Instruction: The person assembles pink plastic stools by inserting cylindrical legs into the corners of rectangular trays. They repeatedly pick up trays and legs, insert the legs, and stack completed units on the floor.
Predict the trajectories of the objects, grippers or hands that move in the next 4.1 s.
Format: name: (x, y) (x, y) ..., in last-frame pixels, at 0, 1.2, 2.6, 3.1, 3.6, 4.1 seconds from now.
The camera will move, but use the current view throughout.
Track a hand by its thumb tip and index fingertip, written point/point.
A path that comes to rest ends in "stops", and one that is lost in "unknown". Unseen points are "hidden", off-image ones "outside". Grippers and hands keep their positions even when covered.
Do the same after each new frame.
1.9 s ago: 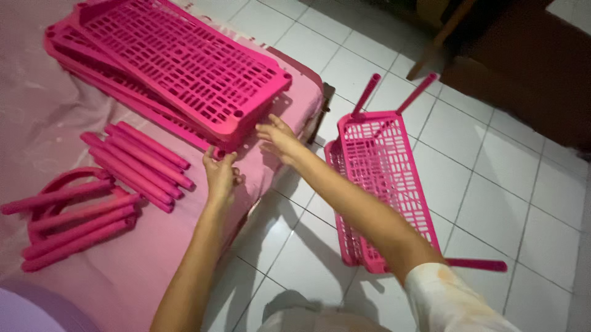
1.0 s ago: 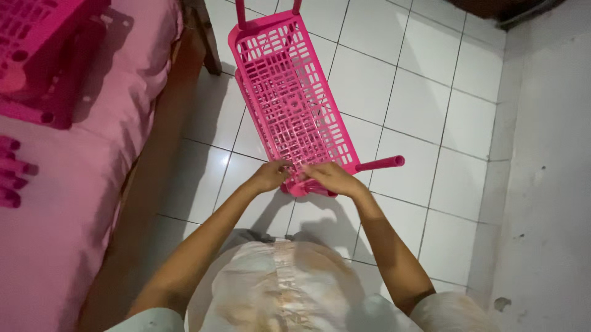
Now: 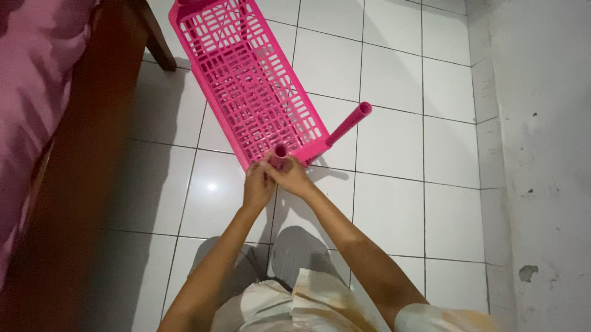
pink perforated plastic tray: (248, 81) (243, 98) (242, 104) (243, 104) (242, 109) (245, 113)
pink plastic tube leg: (280, 157) (227, 170) (270, 160) (271, 161) (272, 165) (224, 153)
pink plastic tube leg: (348, 124) (348, 124) (318, 157) (320, 161) (324, 146) (248, 160)
left hand: (273, 173)/(272, 150) (240, 195)/(239, 187) (266, 204)/(246, 175) (267, 204)/(247, 175) (271, 208)/(250, 179) (251, 191)/(246, 180)
right hand: (262, 167)/(265, 168) (208, 170)/(222, 182) (302, 158)/(300, 169) (301, 161)/(303, 175) (305, 151)/(306, 161) (260, 162)/(246, 160)

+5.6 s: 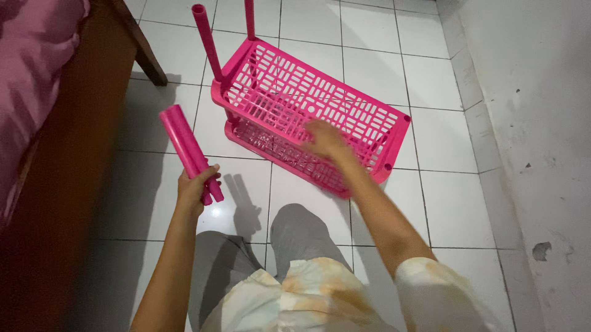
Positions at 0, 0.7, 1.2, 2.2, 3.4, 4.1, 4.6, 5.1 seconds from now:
pink perforated plastic tray: (312, 109) (313, 133) (321, 141) (339, 154) stops
pink perforated base tray with feet: (291, 155) (296, 169) (306, 178) (323, 185) stops
pink plastic tube leg: (185, 155) (177, 154) (194, 150) (201, 151) (206, 127) (213, 118) (213, 120) (213, 132)
pink plastic tube leg: (196, 151) (188, 149) (205, 148) (213, 145) (217, 133) (224, 124) stops
pink plastic tube leg: (208, 43) (199, 109) (216, 141) (219, 144) (216, 117) (226, 112) (225, 115) (218, 124)
pink plastic tube leg: (249, 18) (222, 45) (224, 65) (230, 70) (230, 70) (236, 70) (239, 75) (225, 65)
left hand: (217, 166)/(206, 162) (209, 162)/(198, 155) (222, 167)/(218, 156) (230, 176)/(223, 164) (237, 139)/(238, 140) (243, 133)/(242, 133) (243, 135)/(244, 136) (237, 138)/(241, 138)
right hand: (300, 146)/(305, 127) (305, 171)/(295, 166) (291, 181)/(290, 168) (206, 155)/(205, 148) (232, 107)/(249, 78) (238, 107)/(239, 97) (238, 108)/(238, 99) (226, 102)/(234, 89)

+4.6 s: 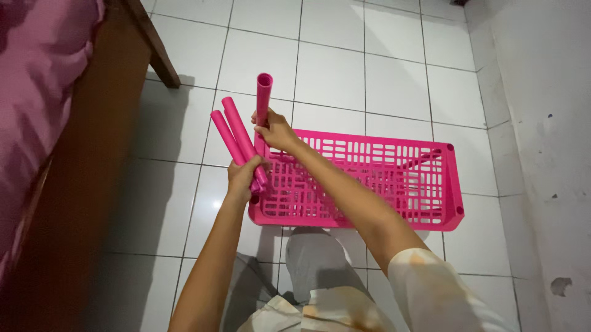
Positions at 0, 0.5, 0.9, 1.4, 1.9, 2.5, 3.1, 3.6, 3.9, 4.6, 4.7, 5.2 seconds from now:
pink perforated plastic tray: (356, 179) (356, 179) (356, 179) (356, 179) (356, 179) (356, 179) (356, 179) (356, 179) (356, 179) (346, 172) stops
pink plastic tube leg: (231, 145) (230, 156) (182, 149) outside outside outside outside outside stops
pink plastic tube leg: (241, 149) (241, 150) (193, 142) (4, 218) outside outside outside outside stops
pink plastic tube leg: (244, 139) (235, 148) (183, 138) outside outside outside outside outside stops
pink plastic tube leg: (263, 101) (251, 92) (191, 142) outside outside outside outside outside stops
left hand: (260, 158)/(260, 158) (254, 160)/(257, 159) (209, 150)/(217, 141) (73, 207)/(74, 195) outside outside outside outside (168, 190)/(165, 175) (254, 214)/(245, 187) (258, 207)/(247, 185) (246, 186)/(244, 181)
right hand: (256, 127)/(256, 118) (245, 123)/(254, 108) (219, 155)/(214, 130) (92, 237)/(96, 176) outside (41, 261)/(14, 221) (60, 244)/(41, 220) (127, 208)/(108, 181) (228, 239)/(223, 208) (251, 210)/(240, 189) (250, 213)/(238, 190) (257, 216)/(238, 196)

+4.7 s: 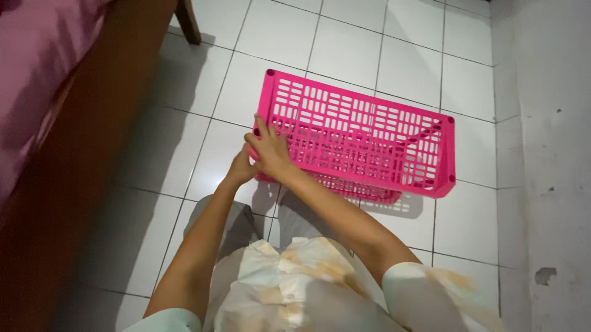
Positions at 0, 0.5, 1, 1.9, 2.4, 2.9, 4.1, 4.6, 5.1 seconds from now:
pink perforated plastic tray: (356, 133) (358, 129) (320, 127) (315, 117) (316, 109) (299, 99) outside outside outside
pink perforated base tray with feet: (332, 175) (332, 175) (300, 167) (283, 160) stops
left hand: (264, 165)/(256, 142) (255, 141)/(254, 136) (224, 133)/(227, 136) (287, 142)/(292, 141) (302, 150)/(302, 140) (284, 136)/(284, 124) outside outside (181, 108)/(188, 101)
right hand: (257, 165)/(248, 140) (264, 167)/(249, 143) (379, 176)/(414, 156) (402, 174)/(407, 166) (404, 178)/(411, 164) (401, 179)/(388, 160) outside outside (320, 123)/(332, 99)

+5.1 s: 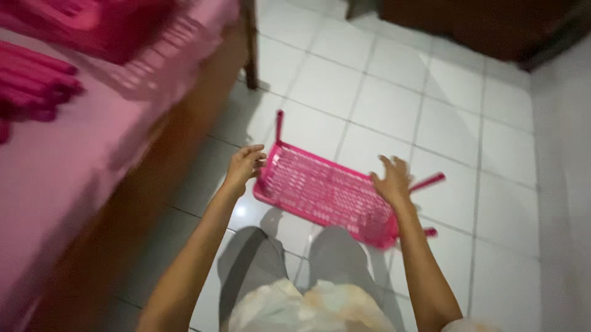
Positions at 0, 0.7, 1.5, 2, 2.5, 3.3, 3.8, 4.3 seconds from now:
pink perforated base tray with feet: (328, 194) (328, 194) (305, 188) (308, 187) (322, 184) (327, 177) (309, 168) (299, 161)
pink plastic tube leg: (420, 233) (408, 222) (393, 206) (413, 210) (427, 200) (444, 191) (482, 191) (433, 193)
pink plastic tube leg: (427, 183) (427, 183) (413, 170) (436, 207) (449, 239) (434, 256) (425, 221) (412, 189)
left hand: (258, 153)/(263, 148) (340, 193)/(339, 189) (332, 212)/(306, 207) (321, 213)/(297, 191) (319, 191)/(328, 183) (353, 186)/(343, 179) (314, 162)/(308, 160) (288, 149)/(282, 153)
right hand: (370, 175)/(381, 156) (403, 218)/(413, 214) (371, 200)/(383, 196) (405, 182)/(410, 186) (414, 182)/(410, 188) (402, 176)/(392, 199) (420, 192)/(417, 188) (406, 189)/(392, 184)

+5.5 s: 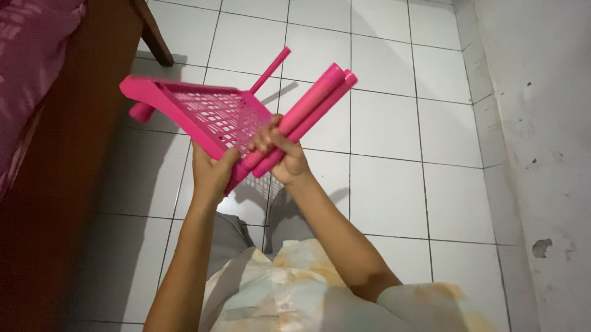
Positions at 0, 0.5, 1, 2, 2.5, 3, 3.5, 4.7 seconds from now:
pink perforated base tray with feet: (208, 124) (200, 126) (201, 137) (153, 206) (96, 234) (83, 240) (83, 242) (106, 216)
pink plastic tube leg: (307, 123) (295, 115) (322, 103) (38, 145) outside outside outside hidden
pink plastic tube leg: (295, 115) (281, 107) (306, 95) (14, 167) outside outside outside outside
left hand: (235, 149)/(215, 124) (229, 153)/(210, 130) (221, 156)/(205, 141) (101, 205)/(76, 178) (31, 237)/(24, 223) (13, 252)/(8, 241) (12, 256)/(5, 251) (66, 252)/(51, 235)
right hand: (273, 130)/(273, 123) (264, 131)/(259, 120) (275, 100)/(282, 95) (83, 180)/(59, 141) outside outside outside (249, 175)/(265, 147)

